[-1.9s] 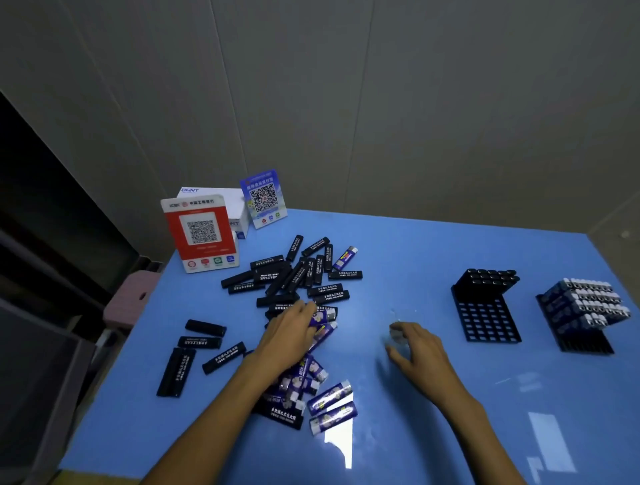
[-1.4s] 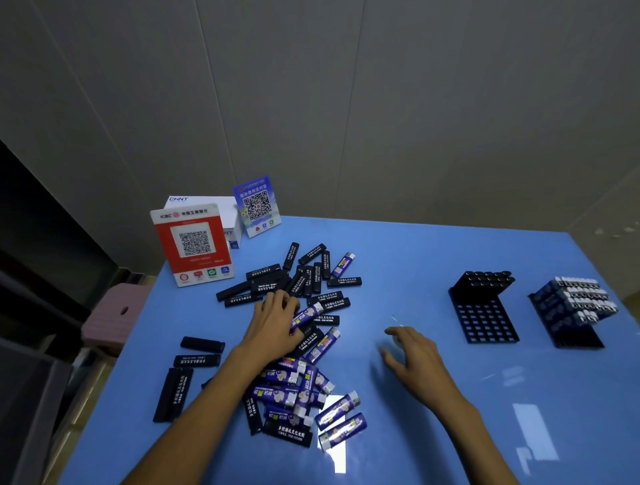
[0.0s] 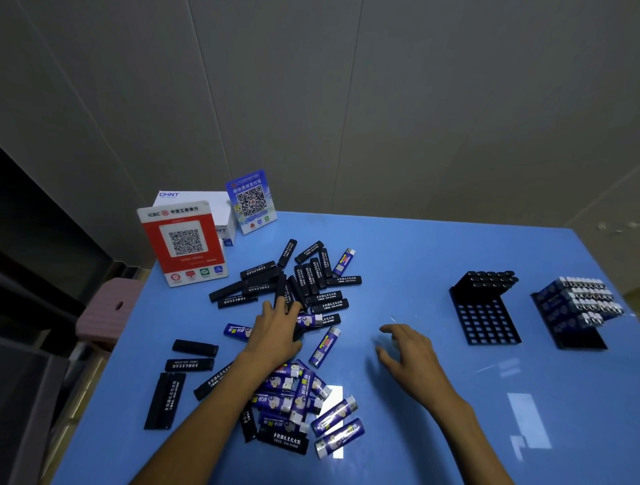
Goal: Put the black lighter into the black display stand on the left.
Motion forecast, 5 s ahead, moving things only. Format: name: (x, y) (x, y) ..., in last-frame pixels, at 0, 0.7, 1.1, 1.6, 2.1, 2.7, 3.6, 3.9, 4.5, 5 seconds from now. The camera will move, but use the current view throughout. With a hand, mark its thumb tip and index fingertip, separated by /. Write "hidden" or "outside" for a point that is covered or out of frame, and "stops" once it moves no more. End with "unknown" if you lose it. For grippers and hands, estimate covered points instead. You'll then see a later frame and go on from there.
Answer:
purple lighter with white cap: (309, 320) (309, 316) (316, 302) (432, 334) outside outside outside outside (609, 324) (610, 321)
bunch of black lighters: (298, 330) (298, 332) (303, 322) (419, 352) (625, 445) outside (636, 358) (629, 359) (593, 343) (588, 340)
left hand: (301, 340)/(298, 305) (301, 340)/(297, 305) (306, 330)/(304, 295) (419, 359)/(421, 326) (633, 448)/(632, 410) outside outside/(628, 345) (638, 376)/(624, 346) (600, 359)/(590, 330) (595, 355)/(586, 328)
right hand: (378, 349)/(380, 330) (376, 348)/(376, 332) (384, 342)/(386, 322) (500, 377)/(502, 351) outside outside outside outside (612, 328)/(602, 315) (608, 326)/(607, 316)

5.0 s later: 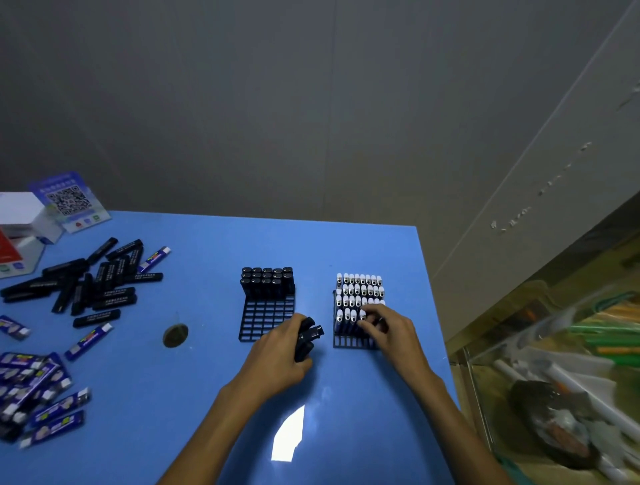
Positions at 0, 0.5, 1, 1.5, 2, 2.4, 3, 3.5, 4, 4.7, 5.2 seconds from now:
bunch of black lighters: (307, 337) (318, 334) (293, 331) (240, 323) (243, 319) (242, 317) (228, 311) (223, 309) (224, 310) (227, 317) (227, 321)
black lighter: hidden hidden hidden hidden (257, 313) (258, 308) (280, 300) (287, 282) (287, 282) (280, 276) (280, 276)
left hand: (308, 352)/(310, 325) (318, 351)/(320, 322) (294, 344)/(293, 318) (238, 339)/(245, 310) (241, 339)/(244, 314) (242, 337)/(247, 312) (228, 329)/(231, 308) (226, 323)/(227, 302) (226, 326)/(227, 305) (230, 332)/(228, 311) (228, 335)/(227, 314)
right hand: (360, 324)/(361, 313) (359, 325)/(363, 311) (332, 322)/(331, 307) (258, 323)/(258, 306) (262, 317)/(260, 314) (270, 307)/(270, 305) (285, 300)/(284, 291) (288, 287)/(288, 279) (288, 288)/(288, 282) (238, 308)/(242, 302) (234, 302)/(240, 313)

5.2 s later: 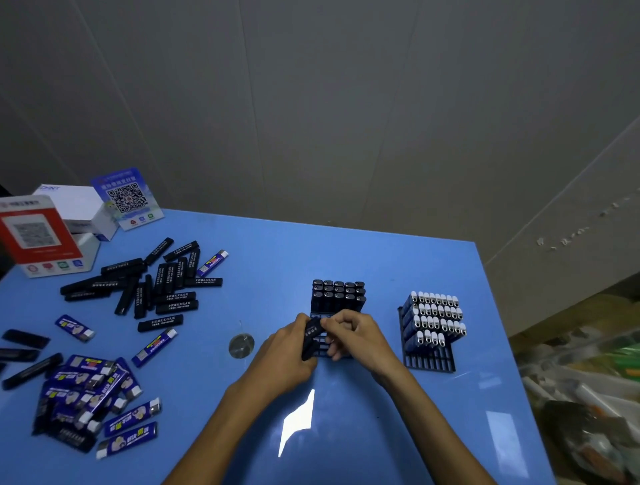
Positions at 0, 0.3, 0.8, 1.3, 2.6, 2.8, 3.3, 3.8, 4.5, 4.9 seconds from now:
bunch of black lighters: (311, 338) (299, 343) (282, 338) (278, 335) (292, 332) (304, 339) (305, 349) (285, 343) (280, 340) (279, 337)
black lighter: (316, 326) (325, 320) (331, 312) (317, 301) stops
black lighter: hidden hidden hidden hidden hidden (309, 325) (316, 329) (332, 321) (339, 304) (329, 304)
left hand: (312, 353)/(312, 331) (300, 356)/(299, 337) (283, 352)/(280, 335) (276, 348)/(276, 330) (291, 343)/(291, 324) (303, 353)/(305, 331) (304, 357)/(305, 339) (285, 348)/(287, 336) (279, 345)/(284, 335) (279, 343)/(284, 333)
right hand: (322, 320)/(325, 331) (340, 308)/(344, 315) (333, 312)/(331, 304) (322, 304)/(319, 296) (317, 317)/(315, 305) (312, 328)/(309, 318) (328, 325)/(328, 321) (340, 320)/(344, 316) (340, 311)/(339, 301) (333, 310)/(332, 302)

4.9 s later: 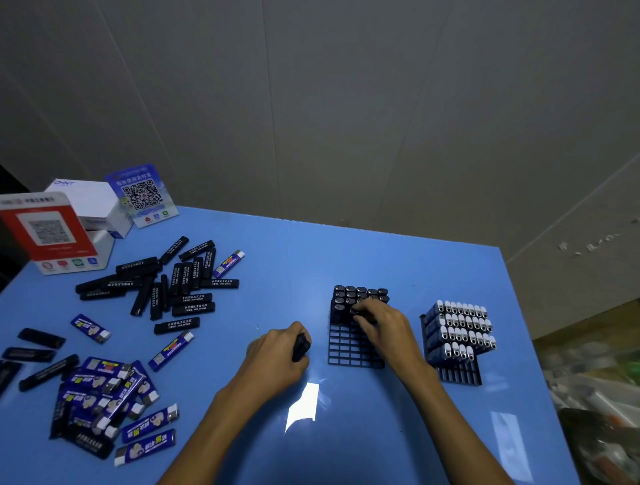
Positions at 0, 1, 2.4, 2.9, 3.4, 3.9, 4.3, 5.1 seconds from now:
bunch of black lighters: (301, 346) (304, 348) (338, 355) (342, 369) (318, 371) (312, 366) (311, 360) (311, 357)
black lighter: hidden hidden hidden (347, 363) (374, 351) (366, 337) (360, 337) (366, 332)
left hand: (301, 352)/(306, 342) (303, 354)/(309, 343) (342, 361)/(337, 346) (347, 377)/(340, 360) (321, 376)/(322, 368) (315, 373)/(316, 366) (315, 366)/(316, 358) (315, 364)/(316, 355)
right hand: (356, 319)/(355, 310) (354, 316)/(352, 311) (356, 362)/(353, 347) (355, 373)/(357, 365) (386, 345)/(381, 333) (380, 348)/(371, 334) (370, 345)/(367, 338) (370, 346)/(364, 335)

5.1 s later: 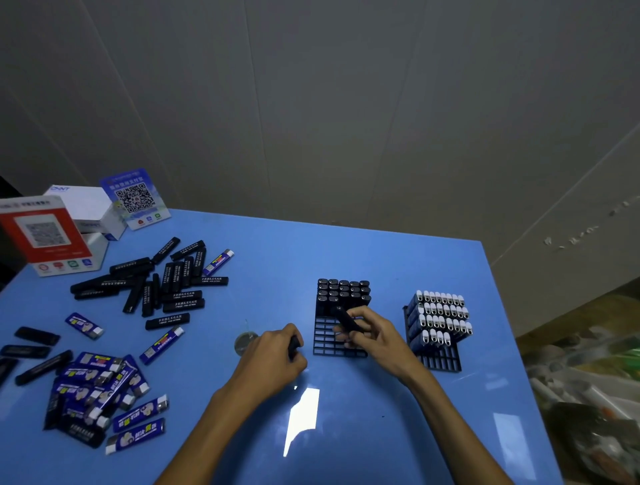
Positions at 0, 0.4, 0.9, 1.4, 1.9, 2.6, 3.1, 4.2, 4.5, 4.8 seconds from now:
bunch of black lighters: (293, 345) (293, 346) (291, 349) (290, 351) (290, 346) (289, 339) (290, 339) (316, 348) (304, 346) (296, 348)
black lighter: (346, 320) (349, 315) (342, 322) (357, 318) (354, 311) (347, 305) stops
black lighter: hidden hidden hidden hidden hidden hidden hidden (320, 343) (335, 338) (349, 323)
left hand: (298, 351)/(299, 343) (298, 352)/(299, 345) (296, 355)/(297, 348) (293, 357)/(294, 351) (294, 352)/(295, 346) (292, 346)/(293, 339) (294, 344)/(295, 337) (328, 364)/(324, 333) (318, 365)/(313, 337) (311, 364)/(306, 340)
right hand: (350, 334)/(345, 323) (355, 322)/(345, 325) (350, 326)/(348, 330) (352, 325)/(346, 316) (351, 318)/(354, 311) (346, 311)/(345, 304) (343, 305)/(346, 300) (316, 357)/(314, 344) (346, 334)/(348, 326) (371, 329)/(369, 326)

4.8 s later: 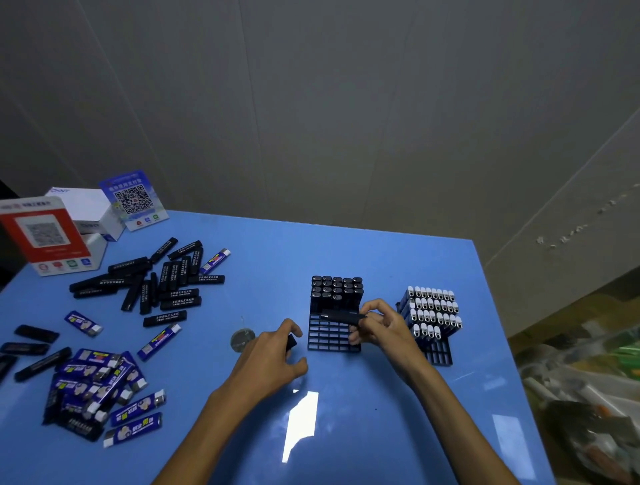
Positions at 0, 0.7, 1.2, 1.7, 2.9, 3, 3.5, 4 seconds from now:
black lighter: (341, 317) (365, 322) (360, 315) (356, 308) (351, 301) stops
right hand: (362, 322)/(361, 320) (348, 334)/(350, 325) (358, 305)/(344, 318) (347, 309)/(343, 309) (350, 308)/(350, 297) (350, 308)/(349, 296) (347, 307)/(350, 297) (347, 302)/(351, 294)

